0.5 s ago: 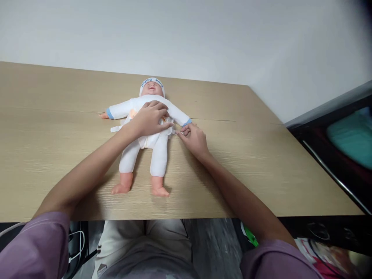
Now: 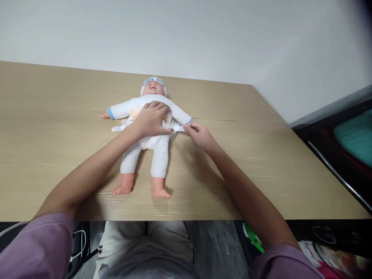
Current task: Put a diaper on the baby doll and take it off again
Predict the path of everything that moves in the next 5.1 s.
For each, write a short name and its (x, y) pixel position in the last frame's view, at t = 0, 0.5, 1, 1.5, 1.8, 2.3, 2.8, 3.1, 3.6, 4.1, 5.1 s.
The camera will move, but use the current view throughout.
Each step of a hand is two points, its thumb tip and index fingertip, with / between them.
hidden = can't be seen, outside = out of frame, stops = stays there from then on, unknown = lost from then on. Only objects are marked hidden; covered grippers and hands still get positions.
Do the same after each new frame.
white diaper with orange print: (152, 135) (149, 134) (149, 129) (145, 132) (145, 135) (147, 135) (148, 134) (151, 131) (150, 131) (147, 131) (151, 132)
left hand: (170, 131)/(172, 114) (168, 131)/(174, 105) (139, 103)/(141, 101) (123, 127)/(115, 130) (127, 118)/(120, 125) (117, 124)/(111, 129) (129, 117)/(123, 125) (141, 115)/(134, 120) (147, 118)/(143, 114) (143, 116)/(140, 116) (144, 148)/(140, 147)
right hand: (179, 125)/(186, 133) (163, 109)/(166, 119) (165, 132)/(158, 116) (132, 120)/(131, 118) (133, 123)/(130, 106) (128, 123)/(127, 128) unknown

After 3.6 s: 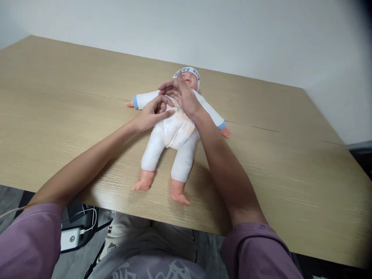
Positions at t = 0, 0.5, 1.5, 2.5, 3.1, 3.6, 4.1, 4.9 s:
left hand: (178, 113)/(172, 107) (175, 110)/(171, 109) (168, 144)/(163, 143) (167, 143)/(157, 132) (168, 145)/(163, 140) (169, 144)/(163, 137) (170, 143)/(167, 138) (165, 132)/(156, 123)

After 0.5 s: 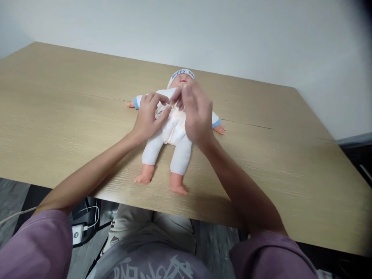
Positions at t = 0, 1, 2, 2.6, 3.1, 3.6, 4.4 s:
left hand: (173, 108)/(169, 108) (167, 141)/(162, 140) (166, 140)/(157, 129) (167, 140)/(163, 137) (168, 140)/(162, 134) (169, 139)/(167, 135) (165, 129)/(156, 121)

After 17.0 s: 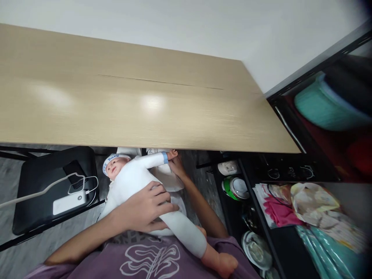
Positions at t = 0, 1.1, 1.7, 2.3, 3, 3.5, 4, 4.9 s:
baby doll in white outfit: (148, 194) (146, 193) (146, 196) (164, 187) (158, 137) (153, 120) (151, 99) (150, 84)
white diaper with orange print: (169, 177) (169, 185) stops
right hand: (165, 155)/(164, 151) (183, 151)/(180, 151) (150, 166)/(145, 162) (178, 168)/(174, 151) (186, 121)/(189, 117) (175, 105)/(178, 103) (169, 88)/(173, 85) (174, 82)/(176, 76)

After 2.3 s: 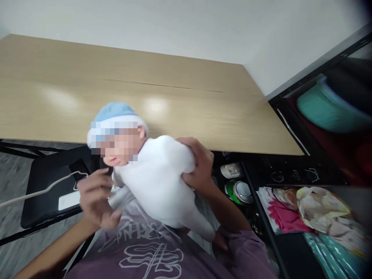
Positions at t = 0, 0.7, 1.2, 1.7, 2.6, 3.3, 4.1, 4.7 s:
baby doll in white outfit: (163, 182) (159, 136) (155, 118) (153, 99) (152, 84) (149, 80) (149, 76) (149, 76)
white diaper with orange print: (170, 184) (170, 184) (170, 184) (170, 184) (170, 184) (170, 184) (164, 174) (155, 165)
right hand: (176, 163)/(172, 147) (186, 121)/(189, 118) (176, 107)/(179, 105) (171, 90)/(175, 88) (175, 85)/(178, 79) (177, 96)/(183, 80) (168, 167)/(170, 165) (156, 173)/(158, 163)

